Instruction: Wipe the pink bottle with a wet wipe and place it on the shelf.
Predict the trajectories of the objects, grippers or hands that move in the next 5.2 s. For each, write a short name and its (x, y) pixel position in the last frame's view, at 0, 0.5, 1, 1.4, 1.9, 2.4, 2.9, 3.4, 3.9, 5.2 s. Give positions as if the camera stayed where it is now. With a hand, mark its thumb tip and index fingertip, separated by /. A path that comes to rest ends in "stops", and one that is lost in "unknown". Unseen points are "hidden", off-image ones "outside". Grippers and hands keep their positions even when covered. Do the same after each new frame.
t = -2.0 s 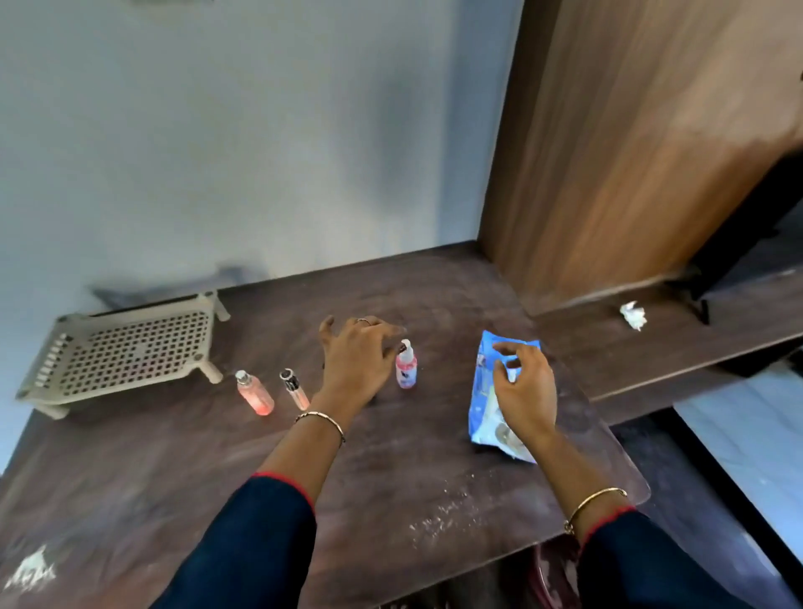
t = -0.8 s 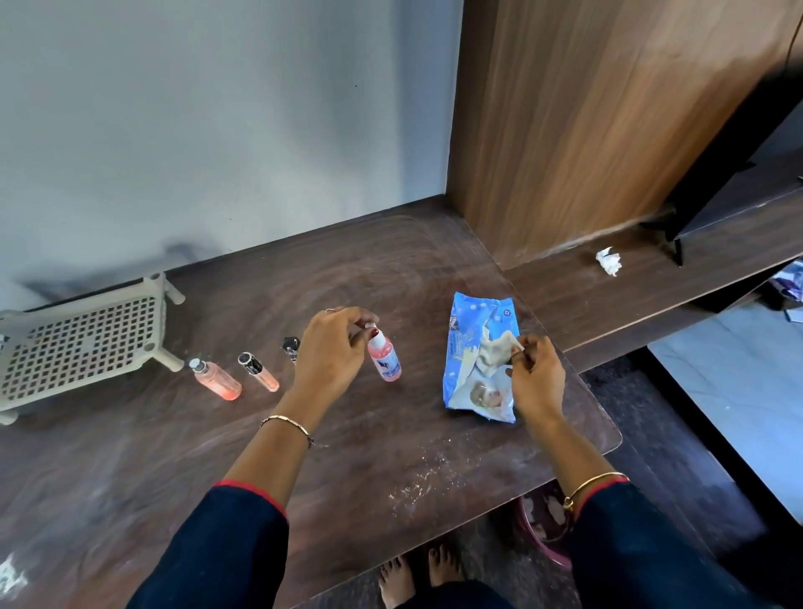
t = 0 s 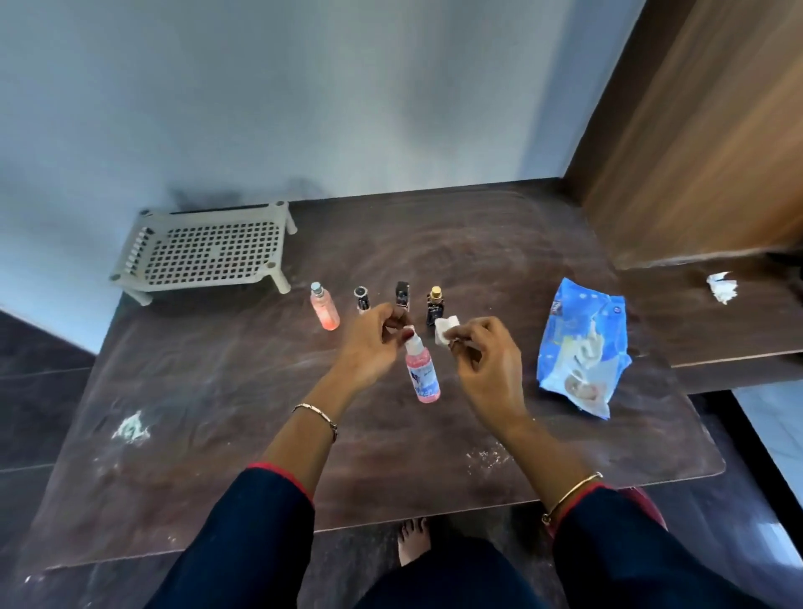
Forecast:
pink spray bottle with blue label: (422, 372) (403, 377) (402, 387) (403, 399) (400, 396) (396, 392) (393, 389) (388, 388) (382, 394) (378, 410)
white wet wipe: (445, 329) (427, 351) (400, 360) (408, 380) (399, 380) (398, 388) (381, 402) (386, 410) (394, 410) (393, 392)
left hand: (405, 333)/(408, 324) (381, 345)/(399, 332) (393, 344)/(391, 334) (409, 352)/(412, 348) (400, 352)/(402, 342) (400, 348)/(406, 336) (398, 348)/(401, 336) (384, 350)/(383, 337) (375, 358)/(376, 343) (377, 376)/(373, 353)
right hand: (456, 344)/(449, 334) (442, 349)/(441, 336) (411, 382)/(401, 366) (418, 397)/(410, 389) (413, 391)/(408, 386) (408, 395)/(405, 392) (395, 405)/(388, 400) (396, 407)/(395, 403) (401, 412)/(400, 411) (391, 397)/(401, 401)

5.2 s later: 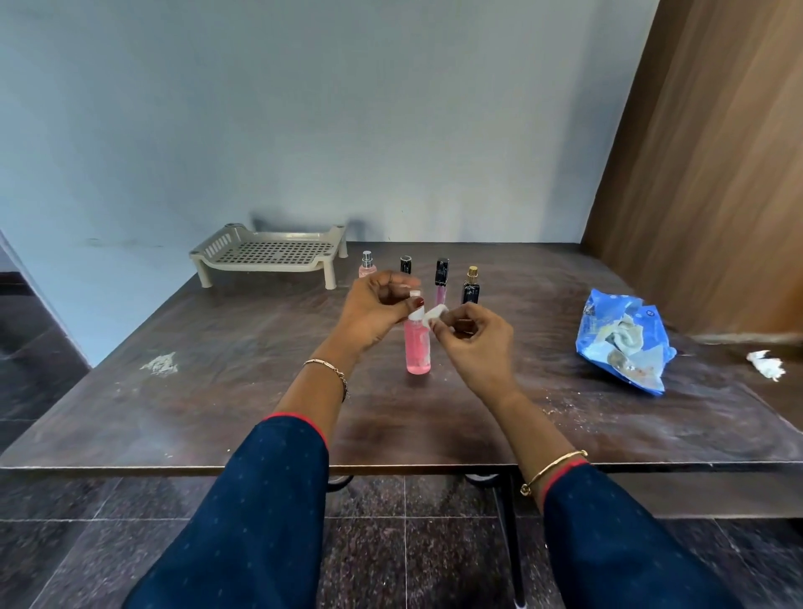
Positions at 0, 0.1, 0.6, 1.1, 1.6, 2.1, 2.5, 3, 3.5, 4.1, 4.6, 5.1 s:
pink spray bottle with blue label: (417, 340) (418, 344) (415, 348) (413, 341) (410, 347) (411, 354) (402, 349) (396, 354) (397, 356) (388, 363) (404, 356) (406, 356)
white wet wipe: (434, 314) (419, 318) (419, 332) (420, 360) (420, 323) (424, 337) (423, 371) (407, 343) (420, 379) (405, 371) (411, 332) (416, 382)
left hand: (419, 303)/(417, 287) (419, 306)/(417, 291) (415, 313)/(417, 300) (413, 312)/(413, 299) (405, 313)/(408, 300) (420, 317)/(414, 307) (395, 313)/(389, 303) (381, 320)/(380, 308) (387, 323)/(390, 303) (389, 324)/(382, 310) (396, 316)/(399, 303) (398, 318)/(398, 306)
right hand: (431, 322)/(441, 322) (420, 325)/(432, 316) (422, 337)/(426, 331) (422, 371)/(421, 373) (428, 335)/(425, 324) (425, 350)/(422, 341) (432, 373)/(422, 371) (416, 350)/(411, 341) (427, 377)/(418, 374) (408, 375)/(407, 367) (417, 338)/(413, 322) (423, 380)/(426, 378)

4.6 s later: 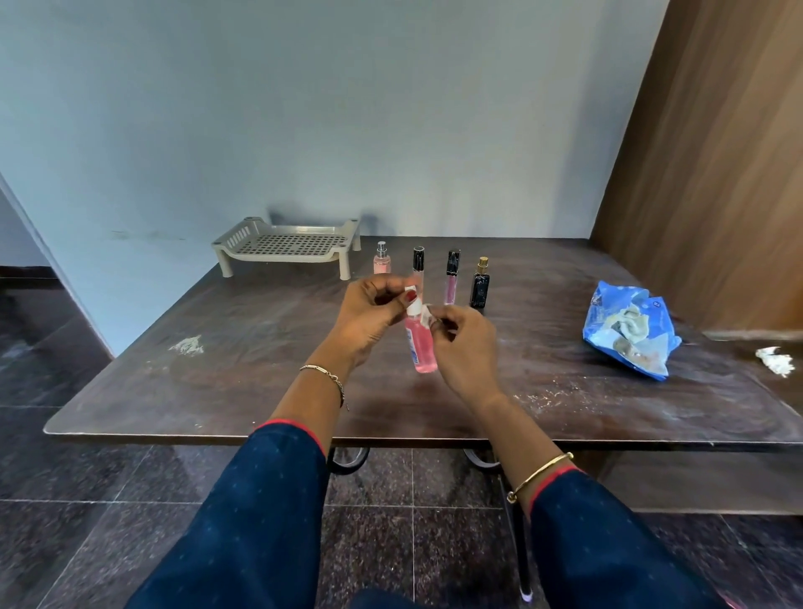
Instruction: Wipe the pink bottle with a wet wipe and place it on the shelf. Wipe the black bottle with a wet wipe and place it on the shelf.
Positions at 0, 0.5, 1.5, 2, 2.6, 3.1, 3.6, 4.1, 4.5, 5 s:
pink spray bottle with blue label: (419, 338) (420, 338) (434, 338) (409, 325) (328, 232) (326, 221) (328, 233) stops
white wet wipe: (425, 315) (430, 363) (435, 375) (459, 352) (411, 336) (395, 321) (395, 320) (397, 323) (394, 335) (427, 340)
left hand: (412, 299)/(415, 288) (414, 302)/(413, 291) (434, 303)/(431, 289) (404, 291)/(396, 287) (326, 193)/(317, 194) (323, 188)/(319, 186) (331, 203)/(325, 203) (372, 191)/(367, 183) (483, 239)/(483, 231) (485, 260)/(491, 261)
right hand: (431, 321)/(428, 306) (436, 361)/(439, 359) (447, 366)/(451, 370) (458, 353)/(452, 341) (429, 325)/(412, 298) (402, 313)/(402, 308) (401, 316)/(402, 311) (390, 315)/(389, 295) (402, 330)/(394, 330) (443, 338)/(431, 328)

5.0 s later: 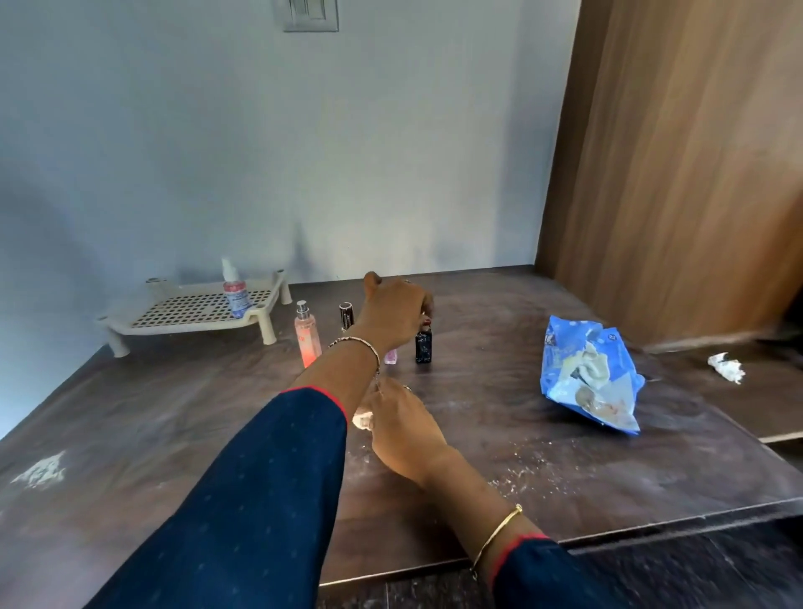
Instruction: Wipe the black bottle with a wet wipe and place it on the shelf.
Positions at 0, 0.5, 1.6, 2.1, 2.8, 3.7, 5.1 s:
white wet wipe: (363, 419) (394, 447) (361, 458) (361, 416) (372, 469) (370, 428) (362, 470)
black bottle with gold cap: (424, 342) (377, 407) (372, 415) (372, 437) (372, 431) (367, 438) (361, 435)
left hand: (422, 310)/(429, 311) (374, 366)/(378, 360) (369, 389)/(367, 380) (370, 394)/(371, 386) (372, 398)/(371, 391) (370, 406)/(370, 393) (351, 411)/(354, 400)
right hand: (381, 415)/(367, 402) (399, 445)/(390, 430) (386, 474)/(365, 469) (382, 434)/(366, 427) (400, 476)/(386, 479) (389, 433)/(376, 418) (386, 476)/(372, 476)

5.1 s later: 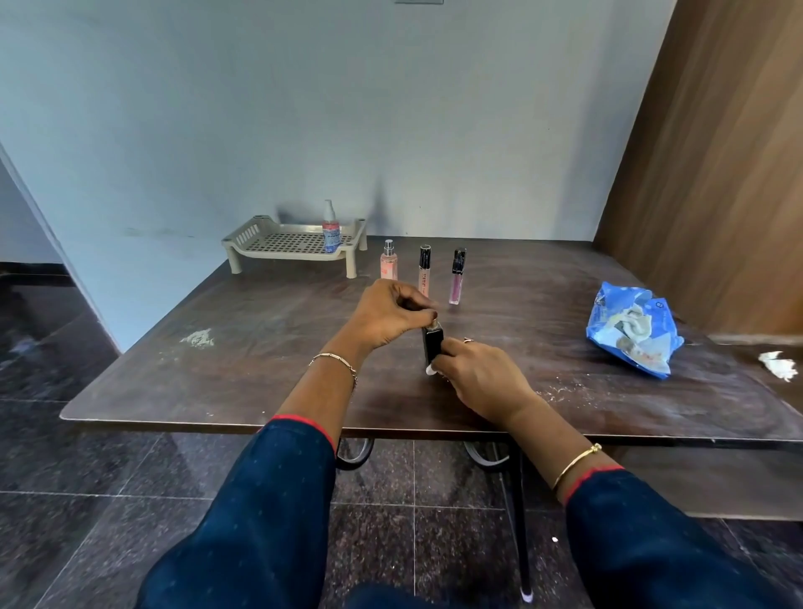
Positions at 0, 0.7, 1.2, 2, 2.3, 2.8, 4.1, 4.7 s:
white wet wipe: (432, 369) (477, 338) (441, 334) (441, 359) (438, 340) (432, 356) (441, 341) (441, 340)
right hand: (450, 376)/(440, 374) (492, 337)/(478, 333) (443, 336)/(440, 327) (450, 360)/(442, 361) (449, 346)/(436, 335) (443, 360)/(437, 357) (441, 343)/(448, 339) (444, 343)/(439, 336)

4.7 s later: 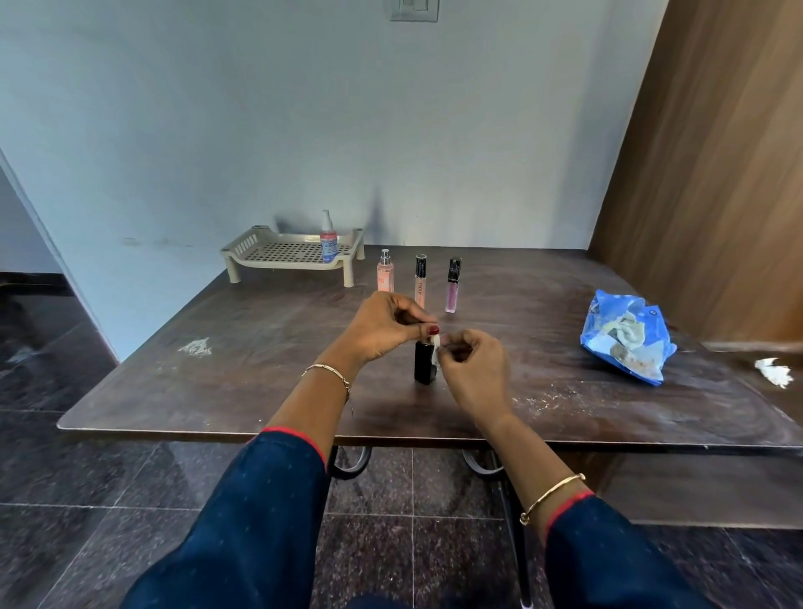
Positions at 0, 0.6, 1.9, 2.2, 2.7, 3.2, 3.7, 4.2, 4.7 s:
white wet wipe: (435, 348) (437, 341) (428, 378) (440, 352) (415, 363) (419, 363) (457, 359) (433, 342) (427, 353)
left hand: (435, 332)/(432, 322) (437, 333)/(432, 324) (429, 334)/(423, 325) (397, 343)/(398, 333) (393, 355)/(392, 344) (397, 350)/(401, 338) (403, 334)/(409, 319) (421, 340)/(427, 327) (426, 340)/(427, 329)
right hand: (439, 350)/(434, 344) (448, 342)/(441, 337) (438, 378)/(427, 373) (447, 350)/(435, 343) (433, 369)/(415, 366) (435, 365)/(420, 365) (467, 364)/(451, 361) (437, 341)/(428, 334) (430, 363)/(423, 355)

